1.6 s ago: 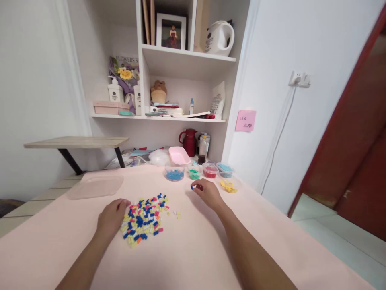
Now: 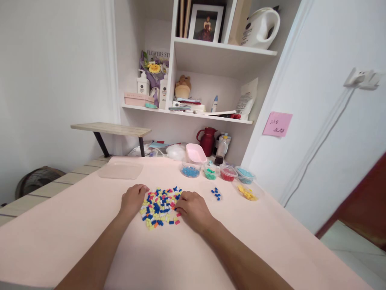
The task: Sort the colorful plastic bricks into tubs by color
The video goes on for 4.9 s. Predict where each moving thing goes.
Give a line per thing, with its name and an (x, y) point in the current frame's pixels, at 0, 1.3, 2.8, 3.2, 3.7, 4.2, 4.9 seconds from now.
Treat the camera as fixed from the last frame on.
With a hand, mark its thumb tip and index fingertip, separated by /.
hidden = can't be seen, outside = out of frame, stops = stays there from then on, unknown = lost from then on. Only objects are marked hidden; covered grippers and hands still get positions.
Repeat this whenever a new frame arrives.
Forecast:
bunch of dark blue bricks: (171, 222) (171, 222) (165, 227) (165, 227) (165, 229) (168, 226) hidden
right hand: (180, 208)/(175, 211) (173, 225)/(173, 224) (171, 226)/(167, 225) (168, 232)/(162, 226) (173, 222)/(170, 221) (169, 228)/(166, 225) (219, 180)/(215, 179)

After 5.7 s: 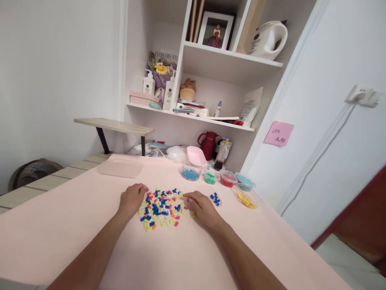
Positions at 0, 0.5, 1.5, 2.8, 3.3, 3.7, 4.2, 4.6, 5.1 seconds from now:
small dark blue brick: hidden hidden hidden hidden hidden (180, 213) (182, 212) (211, 194) hidden
right hand: (190, 199)/(183, 197) (187, 206)/(178, 204) (207, 191)/(203, 189) (187, 205)/(182, 204) (218, 188)/(214, 183) (185, 211)/(178, 208) (186, 213)/(180, 213) (213, 192)/(210, 191) (185, 206)/(178, 205)

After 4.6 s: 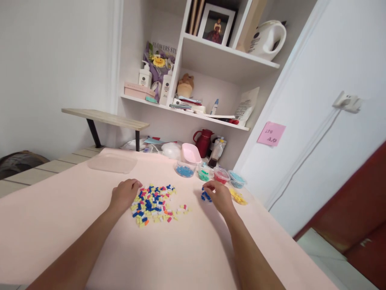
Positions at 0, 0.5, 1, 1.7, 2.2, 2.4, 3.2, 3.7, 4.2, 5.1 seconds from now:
small dark blue brick: hidden hidden hidden hidden hidden hidden hidden hidden (160, 208) (172, 213)
right hand: (207, 188)/(203, 187) (179, 202)/(172, 201) (175, 208)/(169, 209) (184, 203)/(173, 204) (174, 202)/(167, 203) (174, 203)/(168, 204) (214, 186)/(209, 183) (181, 198)/(174, 193) (166, 212)/(154, 211) (177, 208)/(171, 209)

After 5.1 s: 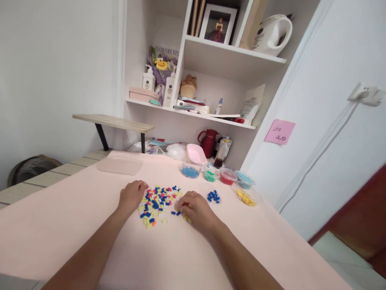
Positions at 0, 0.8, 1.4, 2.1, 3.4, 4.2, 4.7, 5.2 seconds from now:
small dark blue brick: (179, 213) (204, 189) hidden hidden hidden hidden hidden hidden
right hand: (183, 209)/(177, 210) (207, 188)/(204, 190) (213, 185)/(208, 184) (174, 213)/(171, 212) (158, 239)/(151, 213) (191, 193)/(184, 193) (185, 208)/(170, 205) (182, 211)/(170, 213)

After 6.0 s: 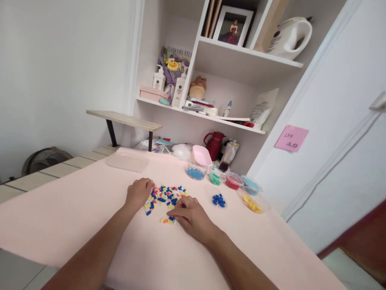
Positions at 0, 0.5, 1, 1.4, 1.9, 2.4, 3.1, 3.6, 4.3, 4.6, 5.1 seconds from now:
bunch of dark blue bricks: (171, 218) (174, 226) (174, 226) (214, 189) hidden hidden hidden hidden hidden hidden hidden
small dark blue brick: hidden hidden hidden hidden hidden (181, 209) (181, 212) (177, 210) (193, 194) (219, 189) hidden
right hand: (176, 217)/(168, 216) (177, 217)/(172, 222) (173, 230)/(173, 227) (214, 187)/(213, 190) (224, 185)/(220, 185) (186, 207)/(178, 205) (182, 208)/(179, 209) (180, 210)/(175, 209) (196, 197)/(191, 196) (222, 188)/(217, 185) (194, 199)/(184, 195)

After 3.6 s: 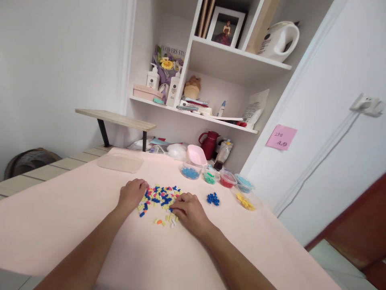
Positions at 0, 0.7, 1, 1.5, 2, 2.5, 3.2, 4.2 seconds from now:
small dark blue brick: (171, 210) (187, 194) (213, 188) hidden hidden hidden hidden hidden
right hand: (174, 210)/(169, 210) (190, 197)/(186, 196) (216, 187)/(212, 184) (188, 199)/(179, 195) (182, 199)/(179, 202) (184, 198)/(181, 199) (206, 188)/(200, 185) (181, 203)/(170, 197)

